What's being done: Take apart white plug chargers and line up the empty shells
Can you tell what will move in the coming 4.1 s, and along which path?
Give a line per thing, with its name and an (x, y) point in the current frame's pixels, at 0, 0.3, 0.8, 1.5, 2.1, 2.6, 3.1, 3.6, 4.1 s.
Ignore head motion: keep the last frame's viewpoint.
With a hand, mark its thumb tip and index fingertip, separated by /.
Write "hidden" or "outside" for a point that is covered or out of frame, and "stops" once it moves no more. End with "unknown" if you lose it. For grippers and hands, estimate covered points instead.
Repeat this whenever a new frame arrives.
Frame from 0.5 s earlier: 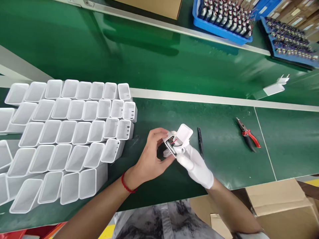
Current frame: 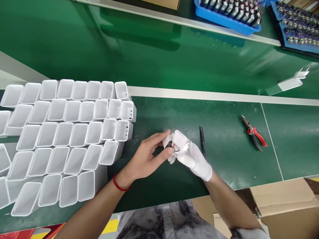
white plug charger with pronged cap: (175, 144) (175, 146) (176, 148) (177, 148) (177, 145) (178, 145) (176, 146) (180, 86) (186, 64)
left hand: (170, 151)/(172, 131) (172, 152)/(175, 135) (174, 154)/(177, 138) (172, 152)/(175, 136) (173, 145)/(174, 136) (173, 146)/(172, 135) (172, 147)/(173, 138) (166, 143)/(167, 133) (169, 149)/(172, 142)
right hand: (177, 156)/(170, 143) (178, 155)/(171, 142) (178, 157)/(170, 144) (173, 156)/(167, 141) (182, 146)/(169, 142) (179, 148)/(168, 145) (170, 155)/(171, 130) (182, 85)/(182, 66) (187, 76)/(202, 51)

